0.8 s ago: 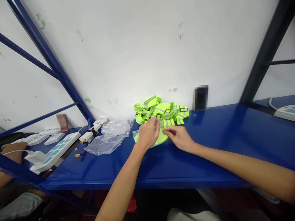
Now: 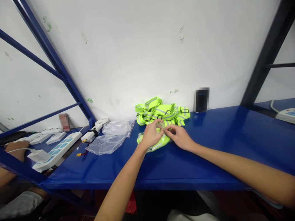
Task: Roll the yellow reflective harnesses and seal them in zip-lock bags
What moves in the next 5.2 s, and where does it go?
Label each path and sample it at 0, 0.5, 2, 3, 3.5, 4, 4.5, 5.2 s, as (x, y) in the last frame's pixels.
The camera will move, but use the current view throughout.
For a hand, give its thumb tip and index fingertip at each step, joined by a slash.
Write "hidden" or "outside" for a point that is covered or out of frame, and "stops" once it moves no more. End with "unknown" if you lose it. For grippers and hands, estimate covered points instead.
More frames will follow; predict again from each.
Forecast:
left hand: (162, 130)/(164, 122) (161, 124)/(162, 126) (165, 128)/(165, 128) (163, 126)/(163, 126) stops

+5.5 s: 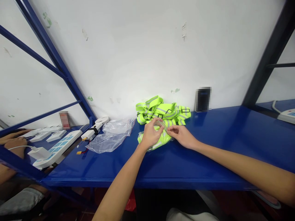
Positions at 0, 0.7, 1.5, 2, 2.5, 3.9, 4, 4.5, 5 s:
zip-lock bag with rolled yellow harness: (156, 138) (157, 138) (155, 134) (155, 131) (155, 133) (156, 135) (156, 136) (157, 137) (158, 142)
left hand: (163, 126)/(163, 122) (165, 128)/(165, 123) (158, 121)/(159, 123) (154, 118)/(156, 119) (160, 123)/(161, 113) (164, 125)/(163, 126) (164, 124)/(163, 126) (166, 127)/(165, 128) (164, 135)/(161, 136)
right hand: (166, 131)/(167, 134) (168, 132)/(170, 136) (168, 129)/(170, 134) (170, 127)/(169, 128) (171, 126)/(170, 127) (169, 126)/(170, 128) (169, 127)/(169, 129) (170, 129)/(169, 131) (170, 137)/(168, 139)

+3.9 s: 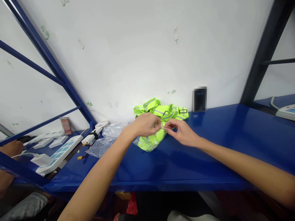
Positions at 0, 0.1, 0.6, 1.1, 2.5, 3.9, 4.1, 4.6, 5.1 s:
zip-lock bag with rolled yellow harness: (151, 139) (151, 140) (153, 141) (155, 146) (124, 109) (122, 125) stops
yellow reflective harness: (164, 112) (164, 112) (164, 112) (164, 112) (164, 112) (164, 112) (164, 125) (167, 97) (173, 66)
empty clear zip-lock bag: hidden hidden hidden hidden (122, 130) (133, 129) (135, 131) (143, 143) (146, 141)
left hand: (159, 128)/(160, 129) (160, 127)/(159, 129) (162, 130)/(161, 131) (160, 138)/(157, 139) (130, 132)/(129, 131) (146, 133)/(145, 122) (149, 135)/(148, 126) (161, 137)/(155, 136) (129, 134)/(126, 129)
right hand: (165, 129)/(166, 131) (165, 130)/(165, 131) (165, 131)/(165, 134) (165, 140)/(164, 142) (130, 104)/(128, 106) (160, 139)/(157, 138) (168, 118)/(167, 119) (176, 72)/(177, 72) (188, 46)/(186, 44)

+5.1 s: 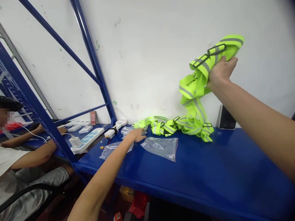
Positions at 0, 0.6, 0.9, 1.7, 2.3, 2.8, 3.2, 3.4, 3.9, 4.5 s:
yellow reflective harness: (203, 77) (198, 136) (199, 145) (196, 142) (201, 140) (205, 149) (203, 147) (203, 145) (207, 137) (194, 144)
left hand: (146, 135)/(143, 130) (148, 138)/(146, 135) (144, 142)/(143, 140) (146, 133)/(149, 133) (178, 133)/(177, 128) (183, 145)/(187, 133) (186, 144)/(187, 137) (176, 132)/(179, 127) (181, 113)/(191, 107) (184, 125)/(186, 114)
right hand: (224, 59)/(222, 57) (192, 116)/(189, 112) (189, 129)/(186, 124) (192, 150)/(184, 136) (201, 131)/(198, 131) (203, 127)/(198, 131) (207, 128)/(200, 129) (212, 121)/(202, 123) (196, 120)/(184, 97) (188, 119)/(181, 105)

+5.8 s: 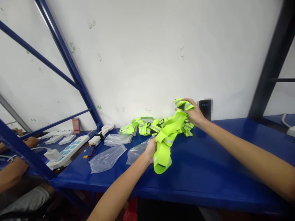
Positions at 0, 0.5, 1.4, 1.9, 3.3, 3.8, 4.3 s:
yellow reflective harness: (169, 134) (164, 143) (181, 141) (183, 152) (175, 139) (179, 140) (178, 142)
left hand: (164, 138)/(169, 139) (156, 130)/(164, 130) (176, 123)/(165, 97) (174, 153)/(172, 124) (163, 125)/(160, 117) unknown
right hand: (183, 111)/(182, 100) (188, 149)/(175, 143) (172, 118)/(160, 96) (178, 141)/(167, 116) (170, 140)/(164, 119) (169, 142)/(164, 130) (182, 142)/(170, 142)

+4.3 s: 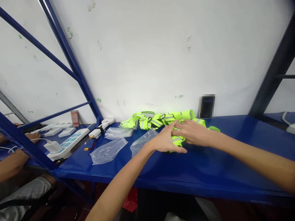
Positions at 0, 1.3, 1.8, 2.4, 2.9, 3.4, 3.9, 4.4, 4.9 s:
yellow reflective harness: (181, 136) (171, 133) (175, 128) (172, 133) (168, 131) (177, 124) (173, 124) (172, 127) (171, 127)
left hand: (186, 153)/(180, 120) (153, 122)/(158, 117) (172, 136)/(169, 116) (174, 143)/(171, 120) (169, 134)/(165, 121) unknown
right hand: (184, 136)/(172, 136) (170, 144)/(166, 122) (183, 130)/(170, 123) (185, 132)/(166, 122) (174, 133)/(165, 121) (178, 128)/(175, 111) (175, 130)/(168, 116) (173, 137)/(167, 122) (174, 132)/(168, 122)

